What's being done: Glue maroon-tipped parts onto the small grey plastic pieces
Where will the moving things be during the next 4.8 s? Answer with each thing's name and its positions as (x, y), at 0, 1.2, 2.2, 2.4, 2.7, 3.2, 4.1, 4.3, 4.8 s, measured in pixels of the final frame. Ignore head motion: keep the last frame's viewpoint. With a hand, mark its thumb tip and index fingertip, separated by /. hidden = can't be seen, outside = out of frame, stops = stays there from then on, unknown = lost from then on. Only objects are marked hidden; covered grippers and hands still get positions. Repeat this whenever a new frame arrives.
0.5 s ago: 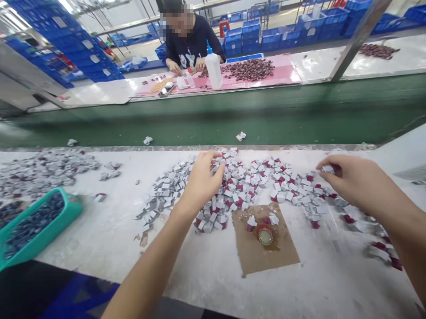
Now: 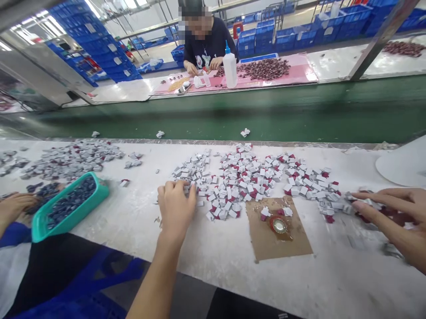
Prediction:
maroon-tipped grey part: (350, 198) (315, 239) (288, 225) (296, 223) (301, 221) (294, 226) (268, 130) (258, 132) (258, 132)
maroon-tipped grey part: hidden hidden (366, 161) (366, 161) (366, 161) (366, 161) (318, 138) (322, 147) (301, 238)
small grey plastic piece: (186, 188) (220, 213) (248, 230) (263, 224) (289, 223) (294, 228) hidden hidden hidden
left hand: (191, 186)/(190, 186) (222, 219)/(215, 215) (252, 236)/(250, 228) (270, 230)/(269, 222) (299, 230)/(300, 222) (302, 235)/(309, 231) (274, 129)/(270, 125) (305, 145)/(305, 149) (280, 229)/(282, 223)
right hand: (357, 203)/(353, 198) (321, 245)/(317, 238) (296, 232)/(286, 227) (302, 229)/(295, 222) (312, 230)/(306, 223) (310, 236)/(302, 230) (311, 133)/(310, 136) (311, 150)/(316, 148) (308, 242)/(303, 233)

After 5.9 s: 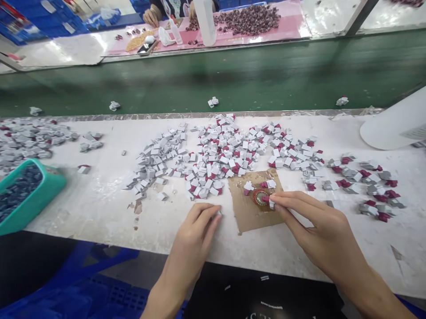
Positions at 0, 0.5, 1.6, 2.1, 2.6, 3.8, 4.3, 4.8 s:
maroon-tipped grey part: (268, 201) (290, 196) (267, 102) (269, 97) (210, 105) stops
maroon-tipped grey part: (342, 101) (342, 101) (300, 99) (312, 91) (315, 151) hidden (305, 211) (270, 202)
small grey plastic piece: (219, 212) (255, 200) hidden hidden hidden hidden hidden hidden
small grey plastic piece: hidden hidden hidden hidden hidden hidden (176, 199) (200, 214)
left hand: (217, 217)/(224, 211) (258, 204)/(261, 199) (261, 109)/(263, 107) (272, 100)/(269, 94) (294, 154)/(302, 152) (205, 202)/(207, 194) (182, 201)/(178, 196) (200, 217)/(205, 209)
right hand: (280, 205)/(268, 203) (289, 199)/(285, 190) (302, 101)/(293, 94) (303, 95)/(309, 91) (310, 154)/(303, 148) unknown

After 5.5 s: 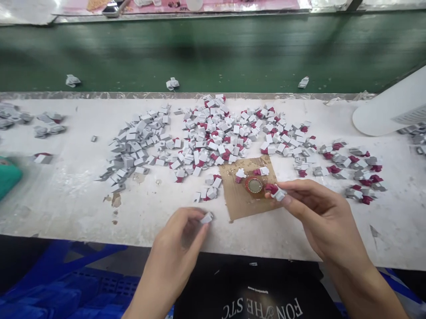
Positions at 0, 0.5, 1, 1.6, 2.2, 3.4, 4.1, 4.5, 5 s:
maroon-tipped grey part: (276, 191) (296, 182) (281, 183) (234, 110) (265, 85) (201, 74) stops
maroon-tipped grey part: (304, 82) (304, 82) (304, 82) (304, 82) (307, 52) hidden (267, 193) (264, 189) (272, 189)
small grey plastic piece: (207, 218) (263, 182) (268, 180) hidden hidden hidden hidden hidden hidden
small grey plastic piece: hidden hidden hidden hidden hidden (135, 177) (190, 210) (214, 220) (226, 217)
left hand: (206, 223)/(205, 222) (273, 188)/(270, 179) (277, 186)/(280, 179) (243, 108)/(240, 104) (269, 75)/(260, 75) (146, 175)/(142, 172) (189, 213)/(194, 203) (213, 224)/(220, 217) (226, 219)/(232, 214)
right hand: (279, 194)/(278, 186) (298, 184)/(295, 175) (284, 185)/(281, 178) (270, 91)/(255, 81) (280, 80)/(282, 80) unknown

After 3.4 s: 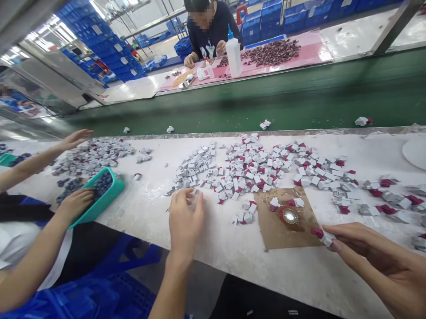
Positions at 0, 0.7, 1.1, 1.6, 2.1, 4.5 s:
maroon-tipped grey part: hidden (304, 221) (301, 217) (309, 217) (325, 210) (207, 121)
maroon-tipped grey part: (362, 121) (362, 121) (362, 121) (362, 121) (362, 121) (332, 223)
small grey plastic piece: (195, 194) (233, 227) (252, 241) (264, 239) (302, 208) hidden
left hand: (202, 194)/(198, 191) (232, 229)/(235, 221) (251, 244)/(257, 239) (265, 241)/(270, 237) (307, 212)/(307, 207) (215, 177)/(212, 177)

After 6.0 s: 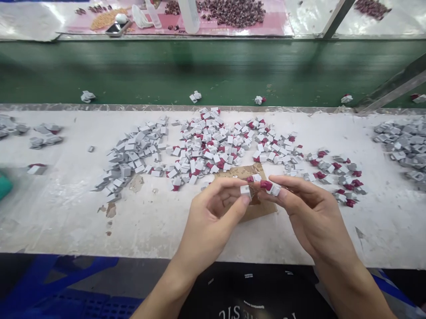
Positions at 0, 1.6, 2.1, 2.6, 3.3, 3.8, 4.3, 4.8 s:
maroon-tipped grey part: (270, 187) (260, 99) (116, 96) stops
maroon-tipped grey part: (260, 100) hidden hidden (274, 190) (247, 193) (267, 181) (269, 180) (271, 172)
small grey plastic piece: hidden hidden hidden (152, 144) (207, 196) (248, 181) (258, 181) (266, 175)
left hand: (250, 197)/(249, 189) (262, 98)/(256, 97) (174, 135)/(181, 127) (158, 147)/(162, 144) (214, 198)/(213, 193) (255, 185)/(256, 178) (266, 186)/(268, 180) (270, 180)/(276, 178)
right hand: (275, 189)/(270, 180) (281, 130)/(280, 130) unknown

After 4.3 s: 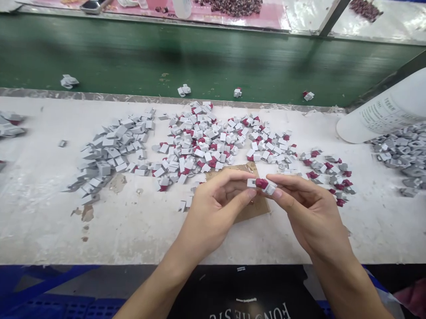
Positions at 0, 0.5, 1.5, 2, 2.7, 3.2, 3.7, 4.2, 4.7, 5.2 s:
maroon-tipped grey part: (266, 185) (269, 178) (216, 36) (190, 50) stops
maroon-tipped grey part: (238, 92) (238, 92) (268, 87) (277, 85) (324, 158) (286, 203) (281, 202) (271, 212) (239, 211) (238, 224)
small grey plastic piece: (252, 183) (260, 177) hidden hidden hidden hidden hidden hidden hidden hidden
small grey plastic piece: hidden hidden hidden hidden (96, 144) (117, 160) (221, 227) (224, 218) (224, 214) (228, 207)
left hand: (260, 188)/(262, 182) (265, 182)/(272, 180) (212, 70)/(204, 72) (208, 93)/(206, 89) (109, 147)/(107, 140) (134, 165)/(131, 159) (221, 232)/(224, 222) (226, 224)/(225, 215) (227, 218)/(228, 212) (235, 213)/(233, 204)
right hand: (269, 189)/(267, 178) (268, 184)/(265, 175) (230, 80)/(230, 81) (269, 96)/(266, 100) (320, 170)/(314, 160) (281, 202)/(277, 194) (284, 198)/(281, 194) (280, 206)/(271, 202) (253, 200)/(241, 196) (257, 203)/(248, 198)

